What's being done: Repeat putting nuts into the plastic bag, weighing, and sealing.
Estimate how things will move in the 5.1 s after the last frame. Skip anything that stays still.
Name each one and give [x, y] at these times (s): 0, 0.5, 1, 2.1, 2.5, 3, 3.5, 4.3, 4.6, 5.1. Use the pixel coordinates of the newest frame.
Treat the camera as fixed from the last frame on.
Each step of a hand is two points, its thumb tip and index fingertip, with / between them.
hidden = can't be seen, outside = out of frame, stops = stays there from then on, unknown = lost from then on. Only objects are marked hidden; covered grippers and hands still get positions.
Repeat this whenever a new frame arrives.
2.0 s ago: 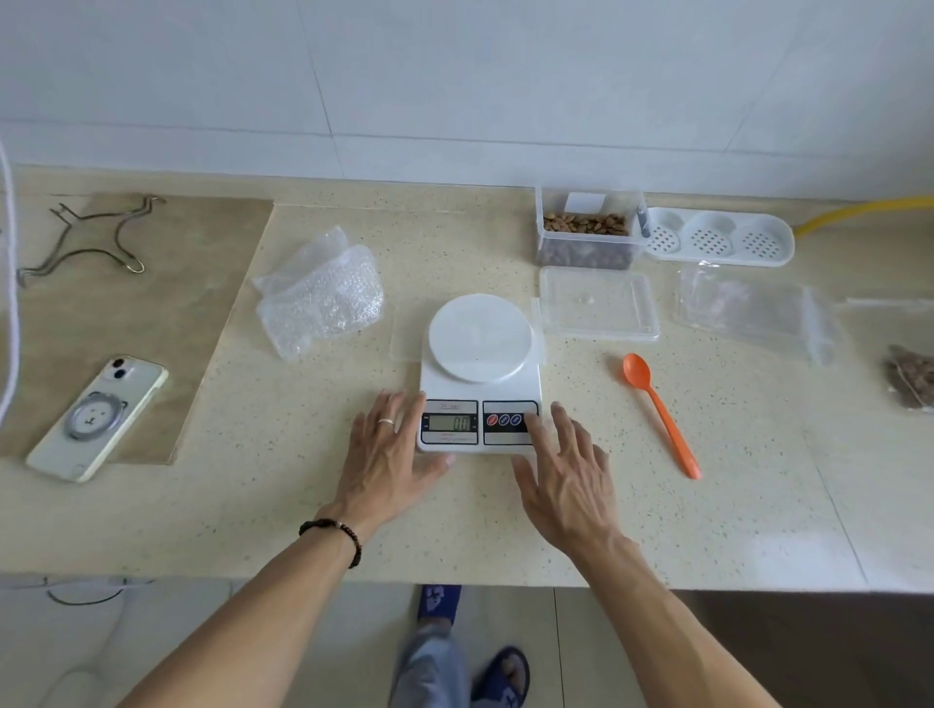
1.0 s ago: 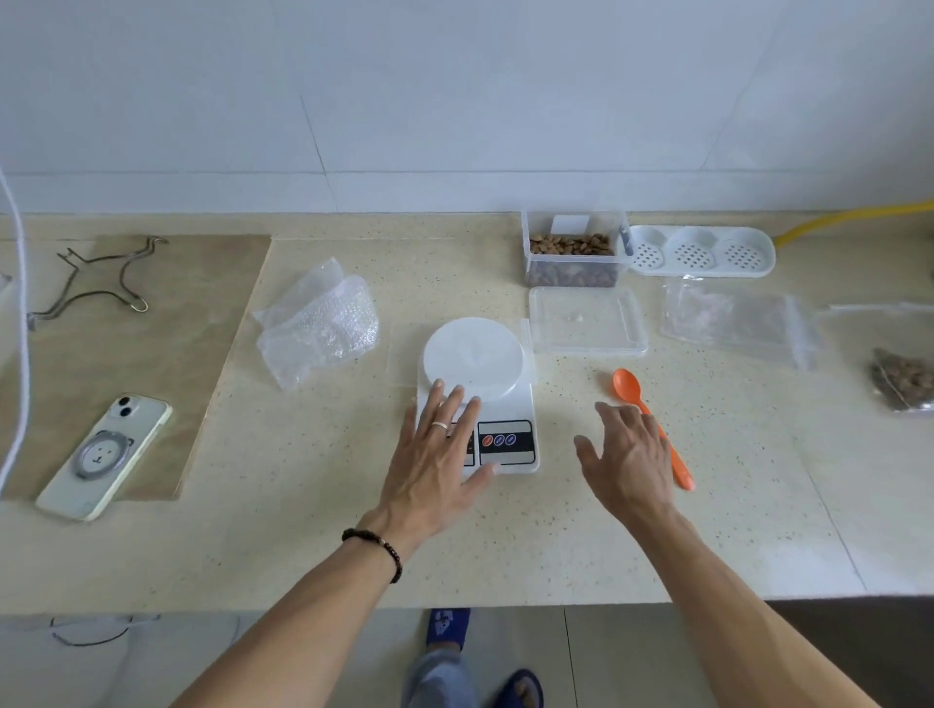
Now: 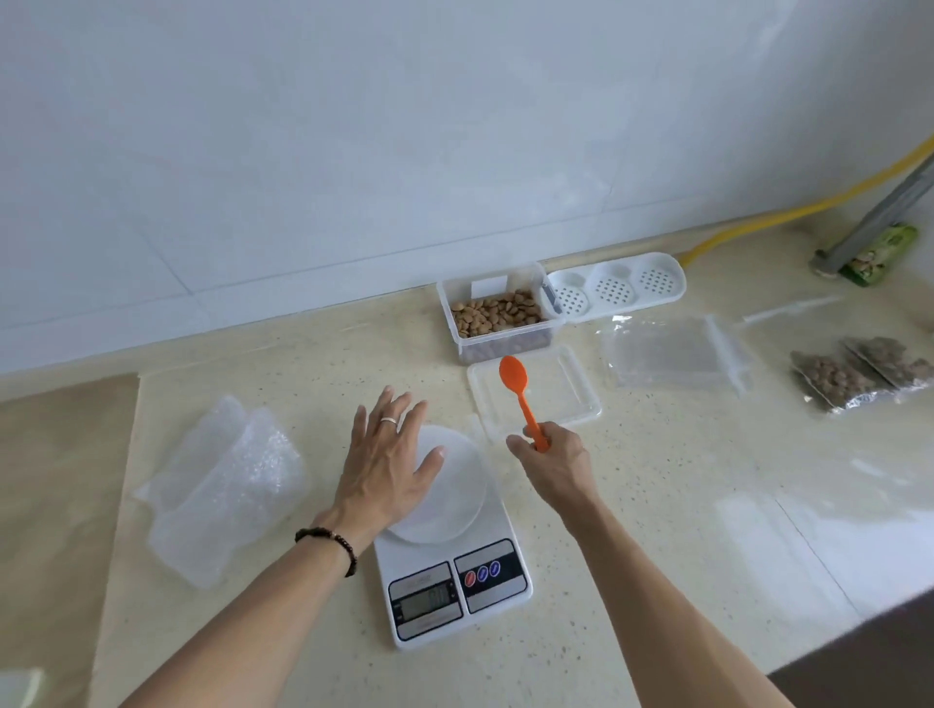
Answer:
orange plastic spoon: [528, 415] [508, 359] [540, 299] [539, 277] [543, 271] [515, 306] [540, 260] [520, 255] [515, 238] [519, 220]
clear zip bag: [430, 470] [452, 416] [480, 364] [451, 309] [435, 317] [428, 318] [449, 299] [477, 294] [487, 283] [467, 296]
left hand: [442, 441]/[422, 397] [435, 385]/[459, 389] [435, 343]/[452, 361] [477, 336]/[442, 272] [461, 340]/[425, 277] [448, 338]/[422, 276] [457, 310]/[441, 254] [506, 304]/[466, 241] [503, 294]/[472, 229] [499, 303]/[437, 243]
right hand: [513, 437]/[522, 437] [500, 410]/[497, 401] [545, 358]/[537, 355] [573, 304]/[566, 316] [570, 274]/[553, 271] [549, 306]/[538, 304] [585, 269]/[575, 264] [562, 259]/[550, 255] [541, 240]/[529, 240] [550, 227]/[535, 227]

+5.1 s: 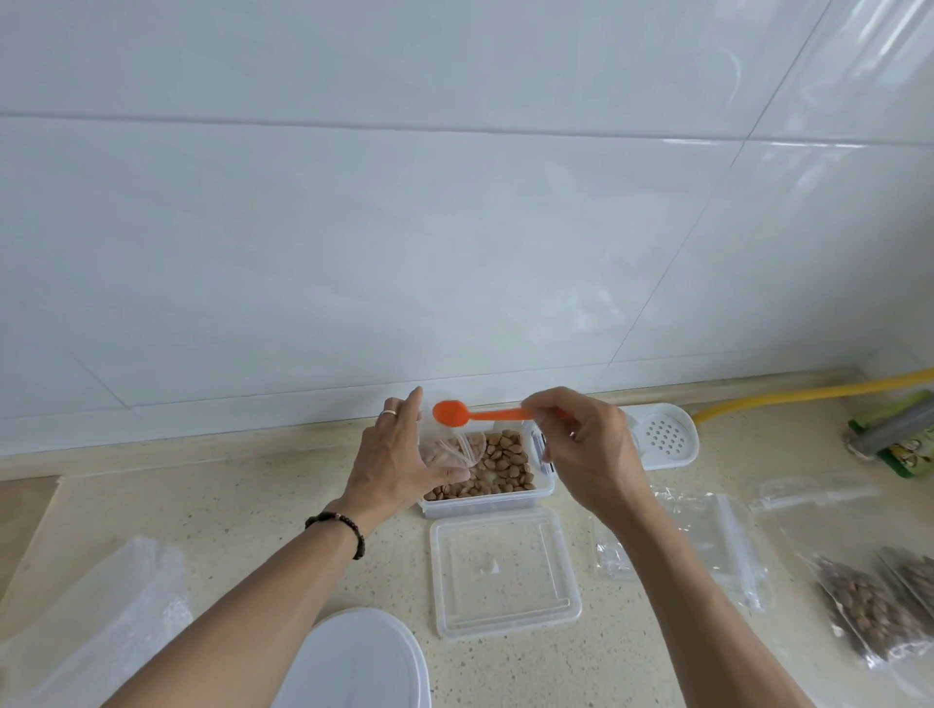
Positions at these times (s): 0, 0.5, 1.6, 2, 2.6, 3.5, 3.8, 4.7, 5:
orange plastic spoon: [499, 415] [512, 464] [499, 431] [532, 402] [489, 483] [487, 433] [500, 413] [490, 473] [516, 437]
clear zip bag: [441, 451] [407, 454] [445, 452] [434, 447] [399, 468] [442, 450] [433, 449] [401, 464] [414, 451]
left hand: [474, 472]/[417, 384] [437, 480]/[383, 398] [467, 470]/[425, 381] [461, 467]/[410, 381] [424, 500]/[384, 404] [466, 464]/[420, 379] [459, 466]/[408, 383] [427, 486]/[380, 400] [438, 474]/[396, 386]
right hand: [540, 411]/[522, 411] [547, 462]/[529, 467] [543, 422]/[525, 424] [581, 400]/[562, 398] [529, 473]/[511, 473] [521, 430]/[501, 430] [545, 412]/[527, 407] [539, 477]/[520, 470] [572, 448]/[554, 439]

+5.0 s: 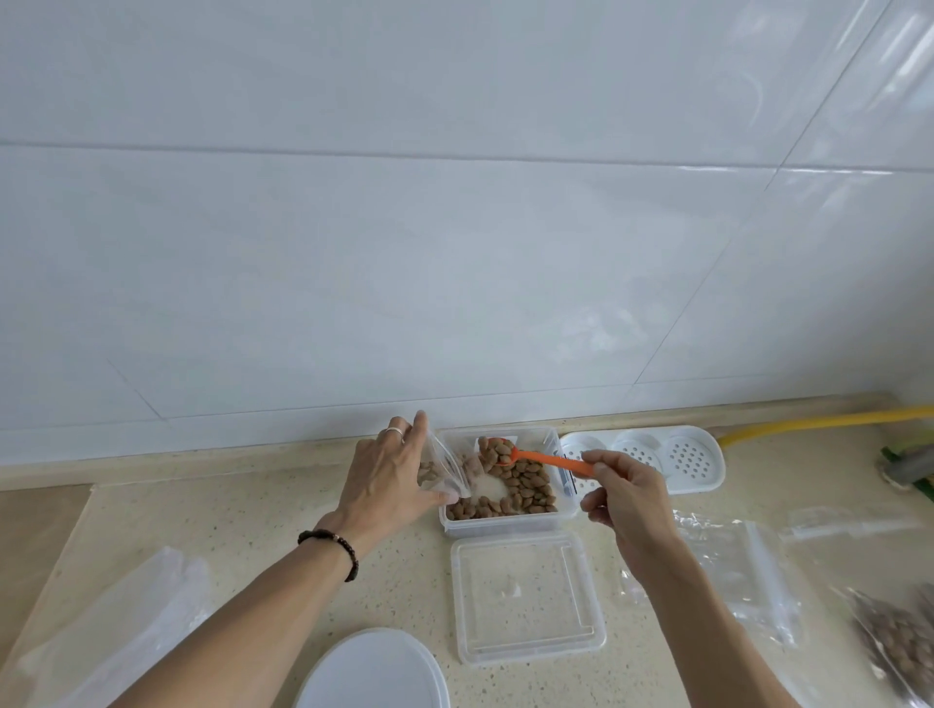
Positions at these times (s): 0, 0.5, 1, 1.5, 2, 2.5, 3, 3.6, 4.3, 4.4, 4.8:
orange plastic spoon: [541, 457] [515, 441] [623, 481] outside outside stops
clear zip bag: [439, 469] [460, 464] [491, 487] [541, 648] [565, 704] [562, 697] [436, 674] [402, 682] stops
left hand: [463, 492]/[422, 403] [485, 479]/[434, 400] [522, 538]/[454, 431] outside/[525, 587] outside/[560, 628] outside/[542, 611] [411, 648]/[402, 677] [326, 699]/[329, 640] outside outside outside/[338, 676]
right hand: [599, 470]/[580, 460] [556, 440]/[531, 441] [716, 536]/[691, 512] outside outside outside [577, 696]/[565, 688] [518, 671]/[552, 631] outside/[446, 640] outside/[445, 643] outside/[520, 653]

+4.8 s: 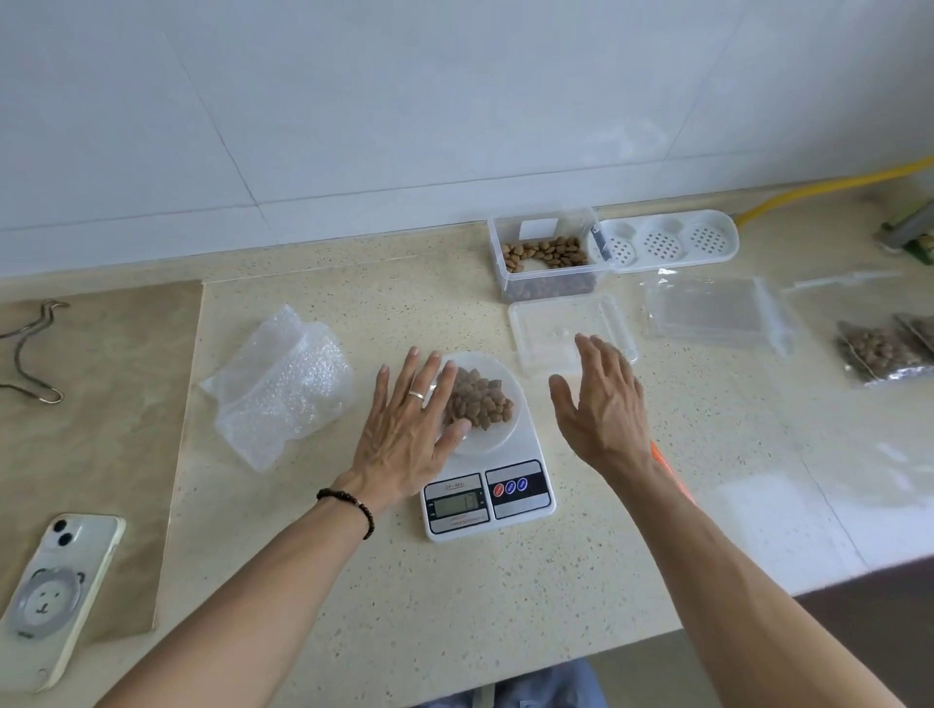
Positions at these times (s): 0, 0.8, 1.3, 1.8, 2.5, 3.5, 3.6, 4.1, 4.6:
clear zip bag: [485, 397] [506, 388] [536, 294] [598, 289] [787, 272] [859, 328] stops
left hand: [462, 417]/[444, 366] [542, 289]/[534, 294] [546, 203]/[527, 238] [644, 204]/[632, 232] [839, 195]/[831, 211] [844, 261]/[843, 269] [844, 261]/[831, 259] [734, 306]/[720, 262] [710, 282]/[731, 258]
right hand: [557, 375]/[581, 335] [586, 348]/[581, 360] [597, 250]/[596, 272] [652, 221]/[655, 247] [880, 196]/[848, 228] [912, 330]/outside [907, 331]/[931, 323] [778, 294]/[793, 286] [794, 295]/[791, 282]

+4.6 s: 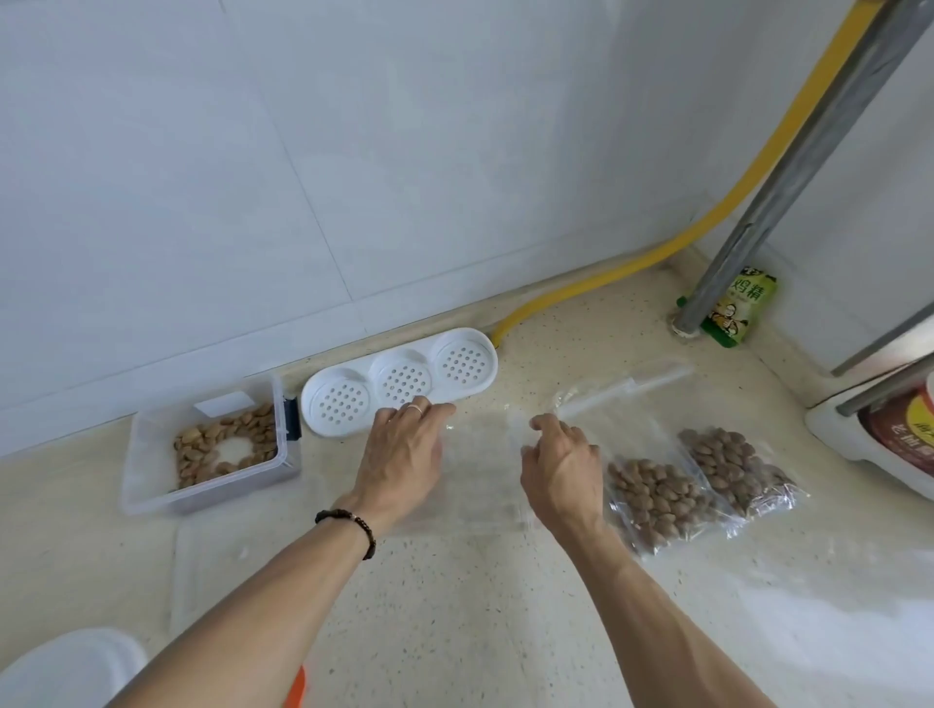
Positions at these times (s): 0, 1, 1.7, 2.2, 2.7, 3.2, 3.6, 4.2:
orange plastic spoon: [298, 689] [298, 689] [298, 689] [298, 689] [298, 689] [298, 689] outside [201, 599]
clear zip bag: [479, 470] [15, 707] outside stops
left hand: [428, 444]/[449, 409] outside outside outside outside outside outside outside/[6, 623]
right hand: [532, 445]/[533, 423] [130, 678]/[129, 674] outside outside outside outside outside [140, 682]/[156, 673]

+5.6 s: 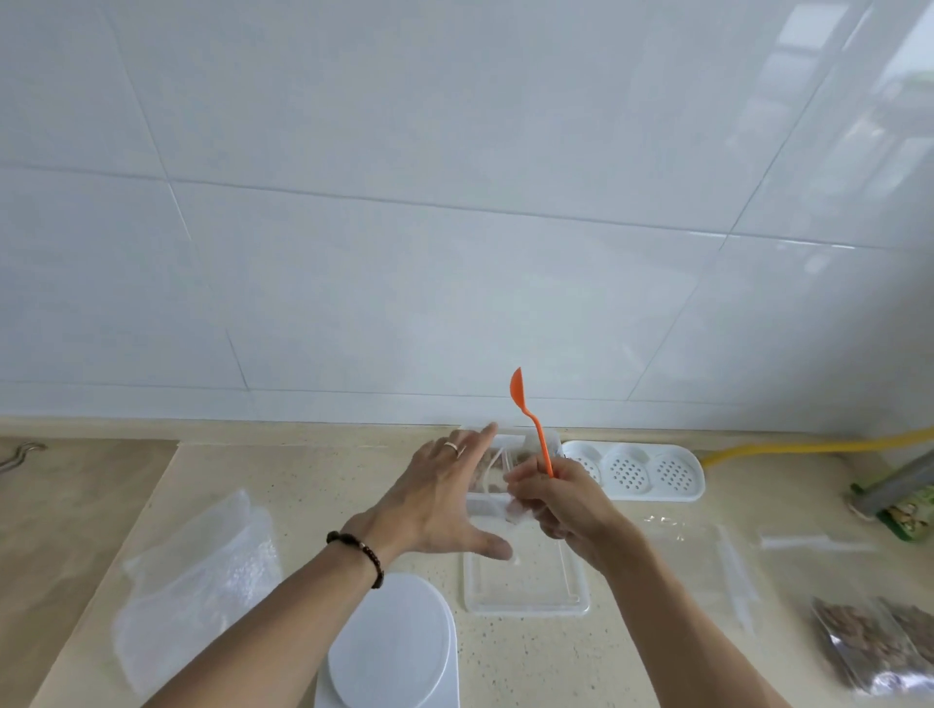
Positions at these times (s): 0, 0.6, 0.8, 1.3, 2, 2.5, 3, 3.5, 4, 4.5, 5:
orange plastic spoon: [539, 429] [542, 461] [537, 447] [522, 473] [549, 442] [531, 430] [529, 413] [574, 427] [541, 476] [528, 470] [544, 418]
clear zip bag: [492, 476] [438, 467] [444, 469] [453, 468] [473, 455] [492, 448] [485, 444] [476, 446] [459, 449] [458, 446] [490, 437]
left hand: [514, 551]/[494, 421] [457, 495]/[443, 428] [466, 495]/[453, 432] [470, 489]/[454, 424] [480, 475]/[465, 418] [508, 476]/[485, 402] [502, 463]/[473, 394] [493, 463]/[470, 398] [477, 475]/[447, 403] [474, 468]/[453, 405] [502, 457]/[472, 396]
right hand: [514, 490]/[512, 481] [575, 481]/[557, 490] [569, 454]/[561, 442] [552, 466]/[540, 461] [595, 445]/[593, 435] [570, 425]/[560, 420] [557, 407]/[548, 410] [606, 420]/[593, 416] [579, 467]/[561, 468] [572, 480]/[559, 468] [594, 414]/[578, 410]

